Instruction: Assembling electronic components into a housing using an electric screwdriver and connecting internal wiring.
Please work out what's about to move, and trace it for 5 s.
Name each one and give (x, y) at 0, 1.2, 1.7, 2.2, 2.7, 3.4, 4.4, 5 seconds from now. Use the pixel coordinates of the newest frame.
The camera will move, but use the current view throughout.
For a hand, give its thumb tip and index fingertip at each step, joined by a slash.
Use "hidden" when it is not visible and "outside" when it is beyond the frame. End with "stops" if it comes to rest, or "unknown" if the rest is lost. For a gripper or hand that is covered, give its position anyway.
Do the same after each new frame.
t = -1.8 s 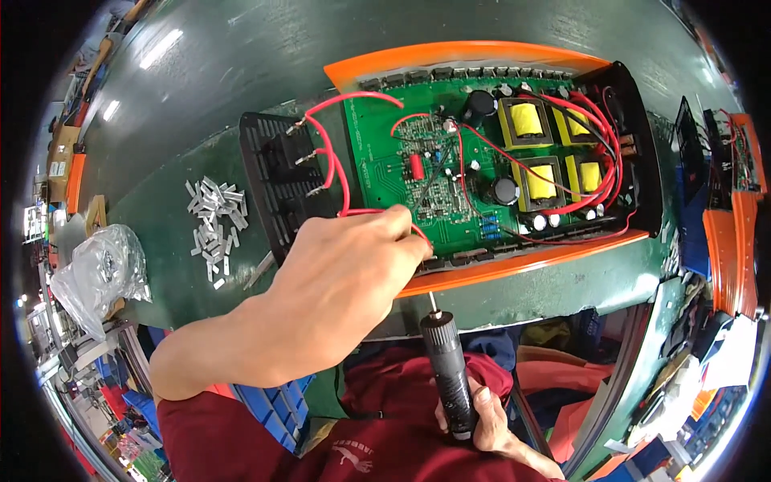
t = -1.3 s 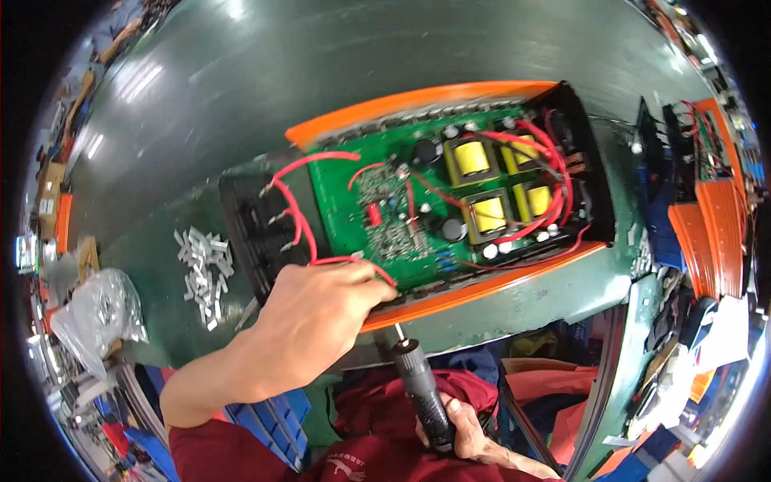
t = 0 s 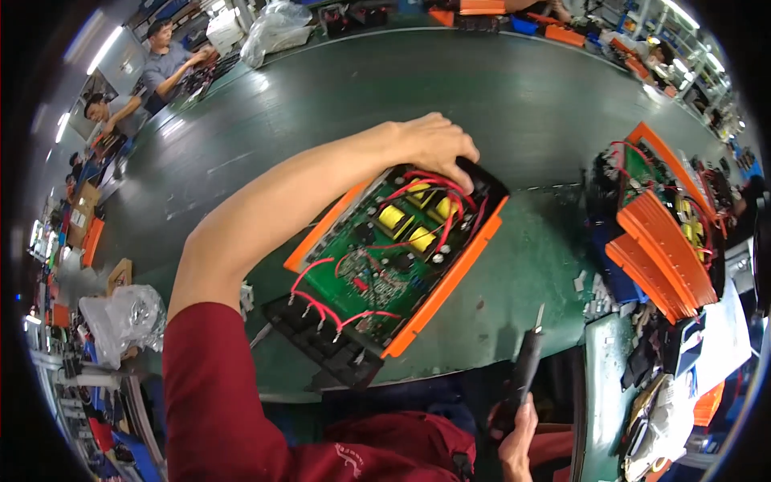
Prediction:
orange inverter housing with circuit board: (395, 255) (399, 259) (397, 256) (410, 262) (400, 278) (400, 255) (392, 272) (400, 266)
black electric screwdriver: (523, 376) (529, 339) (518, 340) (547, 280) stops
black vented end panel with sockets: (323, 341) (326, 329) (330, 335) (377, 378) (381, 396) hidden (513, 239) (513, 239)
left hand: (464, 196)/(456, 165) (316, 237)/(305, 237) (322, 224)/(299, 238) (320, 236)/(338, 211) (315, 274)/(320, 247) (420, 330)/(399, 309) (359, 346)/(326, 344) (422, 325)/(410, 308)
right hand: (525, 404)/(505, 386) (509, 381)/(543, 358) (512, 379)/(533, 353) (494, 396)/(494, 388) (455, 404)/(446, 391) (434, 220)/(425, 192) (472, 273)/(471, 246) (448, 318)/(448, 307)

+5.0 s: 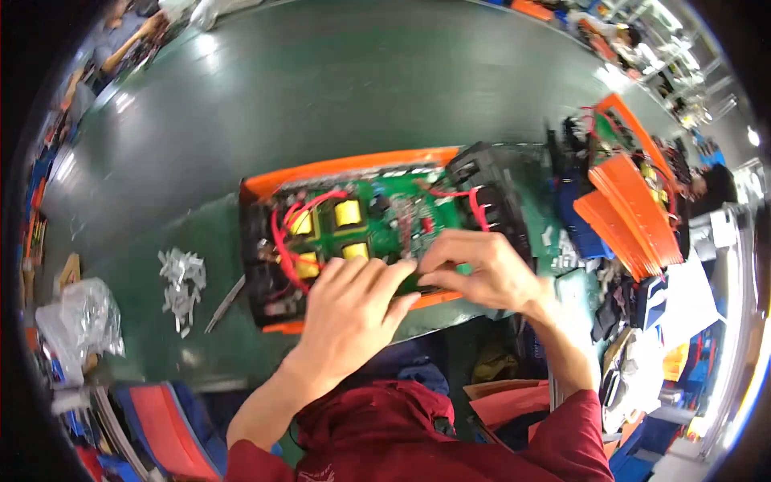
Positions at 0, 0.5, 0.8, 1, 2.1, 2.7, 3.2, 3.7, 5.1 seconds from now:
thin red sensor wire: (417, 265) (406, 266) (401, 261) (395, 268) (389, 287) (410, 279) (413, 288) (413, 286) (425, 278)
left hand: (404, 293)/(393, 277) (403, 275)/(395, 274) (397, 266)/(387, 267) (396, 271)/(385, 275) (380, 295)/(370, 300) (412, 317)/(393, 290) (394, 306)/(395, 289) (398, 306)/(398, 291) (401, 344)/(395, 318)
right hand: (430, 283)/(429, 272) (417, 275)/(399, 268) (406, 274)/(397, 267) (403, 279)/(396, 273) (406, 288)/(394, 284) (439, 289)/(425, 276) (441, 300)/(428, 286) (432, 287)/(421, 278) (519, 206)/(511, 190)

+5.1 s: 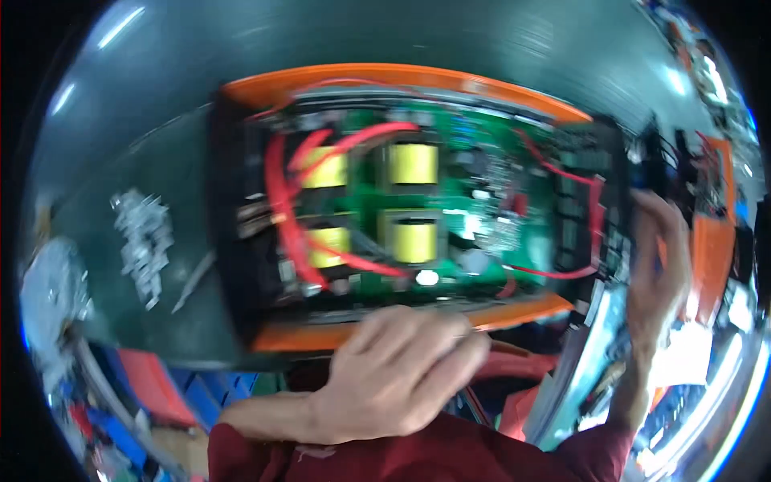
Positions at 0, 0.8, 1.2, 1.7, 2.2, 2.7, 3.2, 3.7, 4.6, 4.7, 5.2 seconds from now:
black electric screwdriver: hidden hidden (562, 315) (495, 352) (451, 349) (453, 363) (458, 379) (507, 360) (472, 347) (457, 349) (457, 363)
small metal clamp bar: hidden hidden hidden hidden (121, 226) (541, 289) (544, 290) (544, 285) (544, 277) stops
small metal clamp bar: hidden hidden hidden hidden hidden hidden hidden hidden hidden (145, 220) (507, 286)
left hand: (459, 359)/(471, 338) (173, 205)/(166, 190) (150, 216)/(149, 200) (137, 218)/(135, 202) (114, 233)/(116, 216) (509, 287)/(521, 280) (504, 293)/(523, 285) (526, 295)/(520, 290) (144, 226)/(143, 215) (144, 230)/(144, 219) (473, 284)/(494, 276)
right hand: (641, 230)/(640, 205) (587, 277)/(616, 261) (543, 347)/(571, 326) (463, 387)/(476, 369) (442, 390)/(464, 371) (495, 385)/(451, 387) (506, 395)/(448, 390) (521, 370)/(469, 377) (491, 371)/(461, 360) (482, 381)/(457, 360) (487, 390)/(457, 364)

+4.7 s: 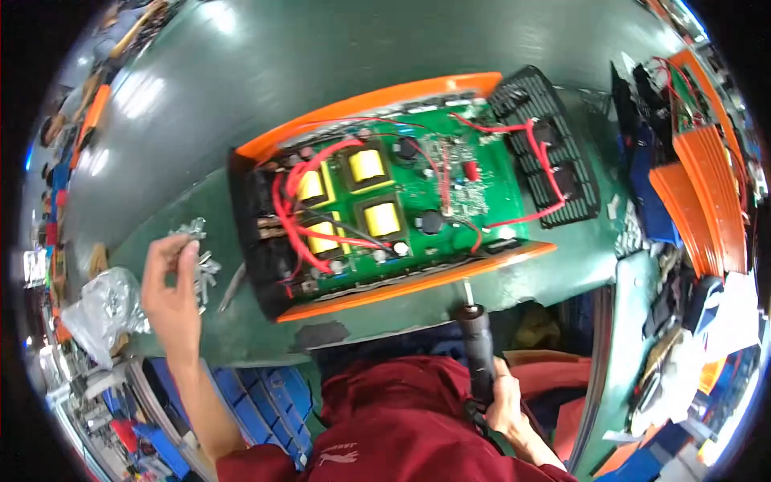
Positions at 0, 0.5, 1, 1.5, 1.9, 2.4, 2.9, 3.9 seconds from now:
black electric screwdriver: (478, 352) (479, 361) (476, 363) (489, 363) (522, 364) (559, 336) (559, 337) (551, 334)
metal tweezers: (233, 287) (233, 287) (233, 287) (233, 287) (233, 287) (233, 287) (258, 285) (217, 203)
small metal clamp bar: (193, 241) (454, 254) (470, 257) hidden hidden hidden hidden hidden
left hand: (192, 247)/(192, 240) (424, 258)/(435, 245) (444, 265)/(449, 252) (463, 273)/(464, 263) (425, 352)/(437, 315) (261, 319)/(248, 311) (262, 299)/(249, 278) (217, 211)/(218, 200)
right hand: (497, 376)/(477, 362) (501, 382)/(473, 363) (502, 381)/(467, 371) (511, 371)/(463, 378) (540, 381)/(500, 371) (546, 359)/(537, 333) (537, 355)/(545, 332) (528, 352)/(538, 328)

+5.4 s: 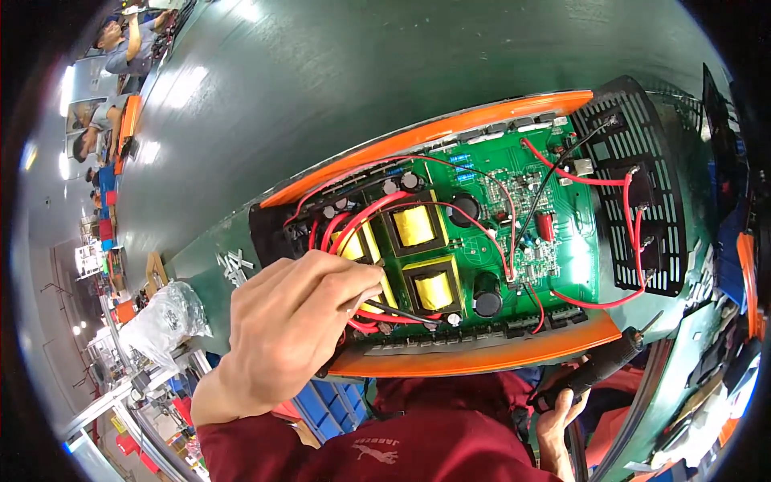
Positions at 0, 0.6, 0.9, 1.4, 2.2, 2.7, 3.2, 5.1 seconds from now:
black electric screwdriver: (588, 374) (596, 358) (603, 356) (613, 342) (607, 350) (607, 352) (610, 345) (480, 390)
metal tweezers: (365, 296) (311, 306) (191, 320) (209, 264) (265, 190) (193, 265) (284, 305) (282, 316)
small metal clamp bar: hidden (377, 262) (279, 245) hidden hidden (220, 268) hidden hidden
left hand: (358, 297)/(362, 278) (320, 302)/(306, 295) (197, 318)/(185, 313) (209, 270)/(220, 257) (266, 199)/(268, 189) (194, 268)/(190, 261) (288, 301)/(274, 291) (400, 348)/(402, 344)
right hand: (560, 392)/(577, 357) (569, 383)/(583, 349) (584, 374)/(592, 343) (586, 365)/(602, 341) (581, 370)/(592, 344) (585, 368)/(595, 337) (591, 363)/(606, 336) (495, 419)/(480, 394)

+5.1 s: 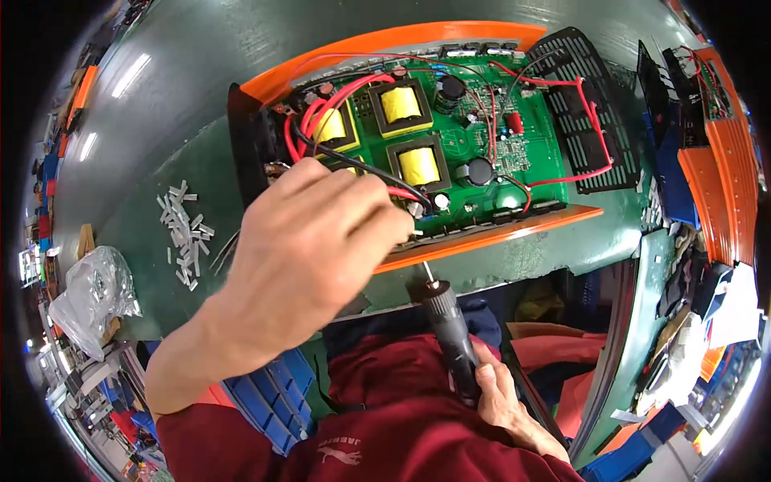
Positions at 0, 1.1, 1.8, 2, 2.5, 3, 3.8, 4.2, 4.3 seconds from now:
black electric screwdriver: (452, 337) (446, 354) (487, 344) (501, 326) (482, 327) (460, 329) (473, 335) (475, 340) (477, 342)
left hand: (377, 249)/(384, 235) (391, 252)/(399, 242) (308, 212)/(311, 186) (163, 243)/(155, 229) (162, 266)/(160, 264) (340, 205)/(355, 192) (445, 230)/(443, 216) stops
right hand: (478, 363)/(450, 347) (479, 373)/(432, 369) (506, 355)/(473, 356) (520, 337)/(491, 335) (492, 350)/(471, 339) (480, 353)/(461, 333) (504, 362)/(468, 342) (511, 362)/(459, 355) (514, 362)/(461, 356)

